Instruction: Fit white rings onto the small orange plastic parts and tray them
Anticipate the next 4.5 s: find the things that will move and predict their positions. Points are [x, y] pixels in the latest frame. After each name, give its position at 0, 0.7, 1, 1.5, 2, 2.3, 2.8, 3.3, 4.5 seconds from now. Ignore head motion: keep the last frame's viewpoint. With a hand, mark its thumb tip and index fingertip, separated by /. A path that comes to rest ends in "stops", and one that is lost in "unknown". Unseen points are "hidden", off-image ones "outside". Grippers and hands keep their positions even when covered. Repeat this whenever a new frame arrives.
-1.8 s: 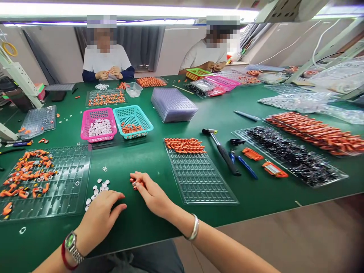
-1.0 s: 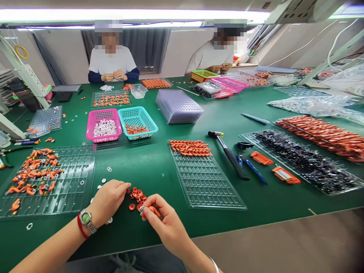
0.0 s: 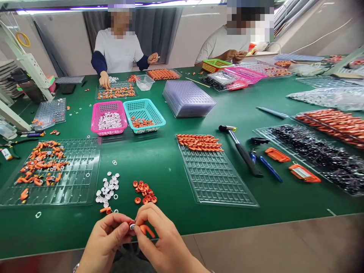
orange curved plastic part: [146, 230] [145, 230] [144, 229] [145, 235] [142, 230] [141, 238] [131, 244] [134, 243] [133, 241]
left hand: [131, 224]/[130, 222] [133, 236]/[129, 223] [131, 234]/[128, 227] [134, 238]/[131, 232] [129, 240]/[132, 238] [131, 246]/[134, 241] [135, 250]/[132, 240] [136, 248]/[134, 238] [130, 227]/[134, 229]
right hand: [140, 226]/[140, 235] [138, 228]/[139, 235] [137, 227]/[138, 235] [137, 233]/[140, 239] [134, 238]/[135, 233] [136, 243]/[135, 251] [132, 243]/[133, 244] [135, 244]/[131, 241] [134, 252]/[135, 231]

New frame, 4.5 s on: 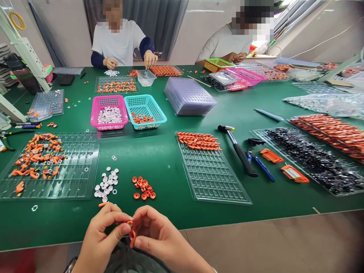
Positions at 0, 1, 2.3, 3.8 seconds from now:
orange curved plastic part: [133, 235] [139, 231] [139, 242] [134, 238]
left hand: [130, 222]/[134, 223] [127, 235]/[130, 239] [133, 239]/[141, 232] [134, 241]/[133, 240]
right hand: [135, 245]/[135, 225] [134, 235]/[138, 229] [140, 235]/[133, 243] [140, 242]/[134, 241]

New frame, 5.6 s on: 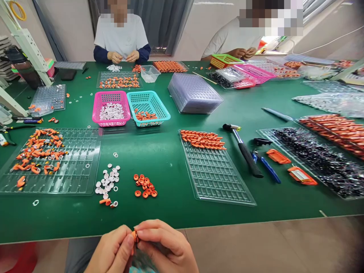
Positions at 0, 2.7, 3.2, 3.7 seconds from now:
orange curved plastic part: [135, 238] hidden [137, 251] outside

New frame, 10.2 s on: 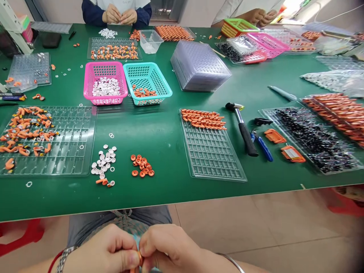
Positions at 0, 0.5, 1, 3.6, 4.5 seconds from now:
left hand: [151, 253]/outside [151, 270]/outside [145, 251]/outside [104, 197]/[105, 191] [104, 203]/[110, 197]
right hand: [143, 253]/[143, 268] outside [136, 272]/outside [172, 123]/[170, 120] [111, 199]/[109, 200]

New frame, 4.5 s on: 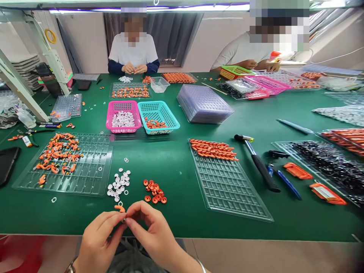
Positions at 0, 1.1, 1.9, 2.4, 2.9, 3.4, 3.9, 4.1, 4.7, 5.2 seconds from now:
orange curved plastic part: [119, 209] [138, 230] [140, 230] [142, 235] hidden hidden hidden [163, 235] [156, 230] [153, 233]
small white ring: hidden [130, 231] [132, 230] [133, 232] [136, 259] [138, 270] [143, 259] [154, 236] [145, 228] [140, 232]
left hand: [121, 223]/[129, 217] [132, 233]/[135, 230] [128, 233]/[131, 236] [129, 238]/[133, 239] [137, 257]/[131, 256] [139, 259]/outside [127, 259]/outside [116, 236]/[126, 247] [122, 205]/[126, 207] [135, 234]/[142, 231]
right hand: [128, 220]/[127, 220] [133, 233]/[136, 234] [143, 233]/[135, 235] [142, 233]/[138, 241] [142, 250]/[140, 261] [142, 261]/outside [152, 251]/[149, 262] [161, 233]/[156, 239] [152, 228]/[151, 235] [142, 233]/[149, 237]

